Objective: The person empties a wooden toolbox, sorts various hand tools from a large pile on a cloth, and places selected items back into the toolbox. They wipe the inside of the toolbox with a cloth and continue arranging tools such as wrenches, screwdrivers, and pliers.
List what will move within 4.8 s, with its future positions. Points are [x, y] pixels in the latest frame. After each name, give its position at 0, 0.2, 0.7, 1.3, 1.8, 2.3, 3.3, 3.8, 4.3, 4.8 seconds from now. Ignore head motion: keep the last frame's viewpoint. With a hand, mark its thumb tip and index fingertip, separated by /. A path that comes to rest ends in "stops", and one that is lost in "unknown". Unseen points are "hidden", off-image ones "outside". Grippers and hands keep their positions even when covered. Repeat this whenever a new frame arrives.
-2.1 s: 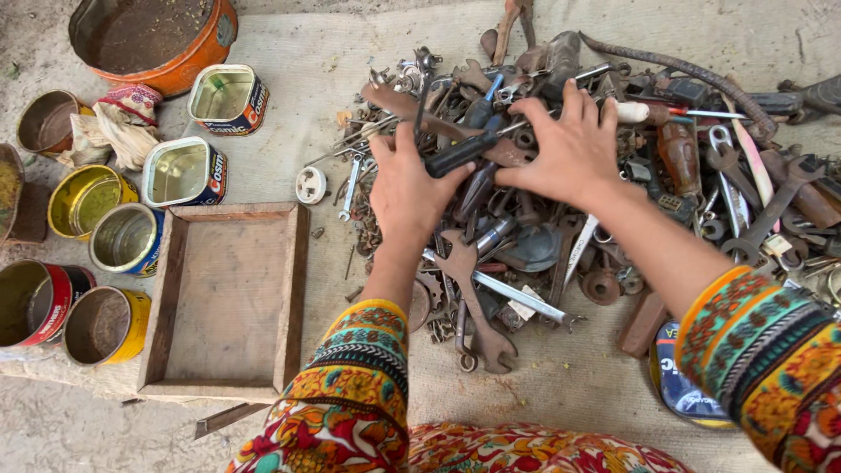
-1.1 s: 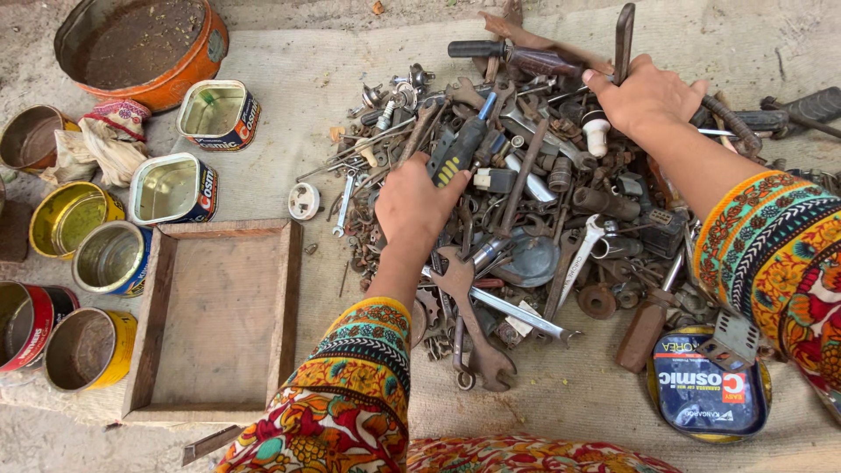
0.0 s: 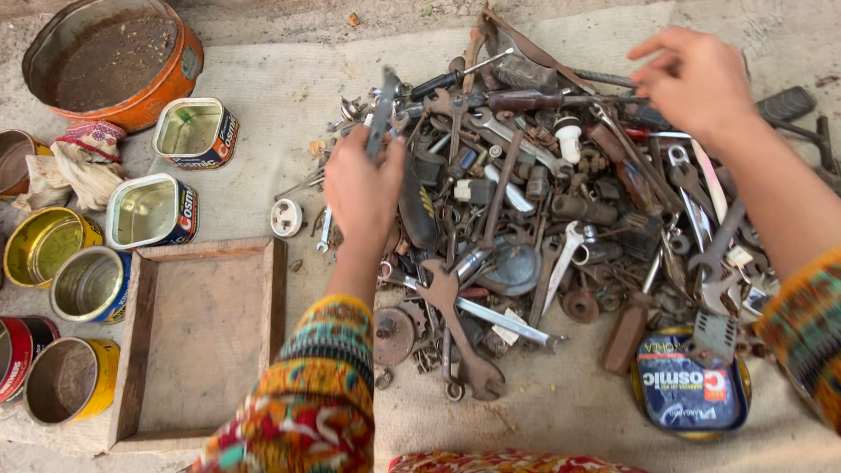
rusty flat metal blade: [539, 55] [528, 53] [528, 40] [834, 31] [705, 239] [798, 341] outside outside stops
grey flat metal strip: [381, 116] [425, 73] [418, 98] [401, 116] [318, 109] [590, 170] outside outside outside outside
black tool with two metal prongs: hidden hidden hidden [463, 107] [362, 115] [776, 383] outside stops
left hand: [400, 142]/[384, 145] [417, 102]/[412, 90] [409, 125]/[402, 101] [409, 129]/[377, 124] [347, 116]/[316, 143] [546, 179]/[561, 203] outside outside outside outside
right hand: [657, 79]/[635, 60] [560, 64]/[554, 48] [539, 70]/[545, 56] [735, 74]/[739, 64] [656, 235]/[655, 229] [745, 312]/[727, 311] outside outside outside outside

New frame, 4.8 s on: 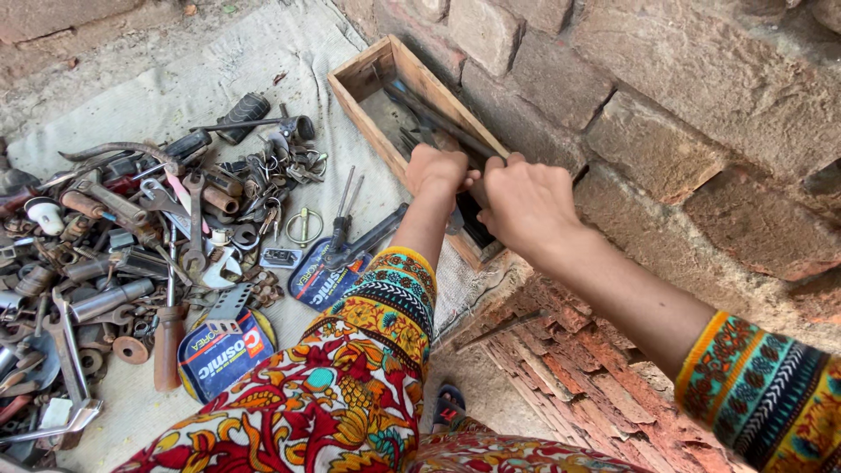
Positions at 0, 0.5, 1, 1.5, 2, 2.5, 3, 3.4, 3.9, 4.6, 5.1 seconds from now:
rusty flat metal blade: [489, 188] [489, 188] [489, 188] [489, 188] [489, 188] [467, 174] [447, 161] [471, 133] [462, 139] [464, 131] [425, 125]
grey flat metal strip: [453, 210] hidden hidden hidden hidden [428, 219] [332, 158] [274, 150] [286, 102] [382, 97] [380, 93]
long dark rod with bent end: [453, 129] [439, 130] [447, 132] [478, 148] [465, 95] [419, 160] [361, 179] [292, 157] [300, 137] [295, 151] [295, 151]
flat blue wrench: [381, 116] [381, 116] [381, 116] [381, 116] [381, 116] [381, 116] [381, 116] [381, 116] [381, 116] [397, 117] [398, 116]
left hand: [458, 158]/[464, 172] [446, 157]/[436, 152] [472, 158]/[445, 146] [484, 164]/[448, 150] [470, 159]/[442, 158] [408, 120]/[425, 145] [371, 158]/[352, 162] [307, 163]/[279, 164] [307, 110]/[306, 119] [414, 131]/[411, 136] [411, 125]/[410, 133]
right hand: [486, 213]/[500, 181] [481, 206]/[495, 183] [496, 205]/[511, 184] [547, 200]/[556, 195] [533, 110]/[540, 108] [442, 187]/[446, 179] [477, 194]/[475, 170] [486, 156]/[494, 128] [499, 171]/[498, 148] [514, 177]/[501, 158] [453, 167]/[459, 153]

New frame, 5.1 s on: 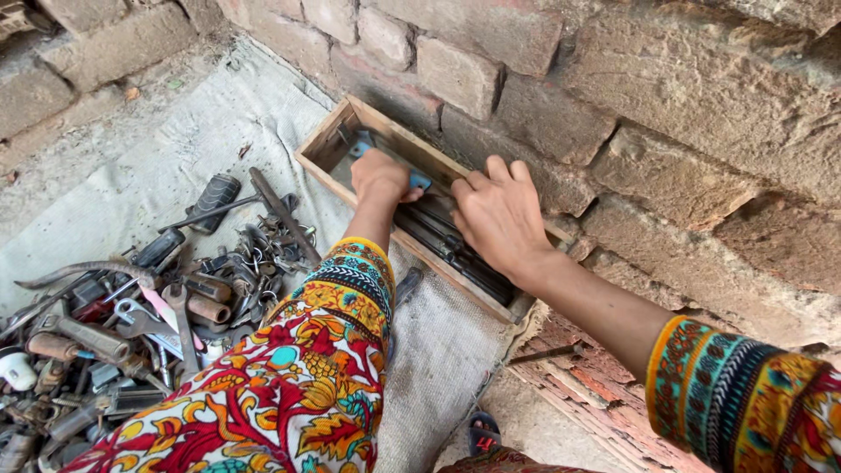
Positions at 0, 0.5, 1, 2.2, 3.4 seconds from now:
rusty flat metal blade: [449, 200] [457, 229] [457, 229] [457, 229] hidden
grey flat metal strip: [364, 139] [372, 140] [369, 150] [423, 220] [447, 225]
left hand: [401, 167]/[401, 175] [409, 167]/[408, 171] [410, 177]/[414, 186] [414, 168]/[414, 166] [447, 178]/[454, 176]
right hand: [459, 213]/[463, 197] [537, 234]/[546, 203] [499, 252]/[483, 245] [504, 246]/[483, 229] [469, 232]/[479, 222]

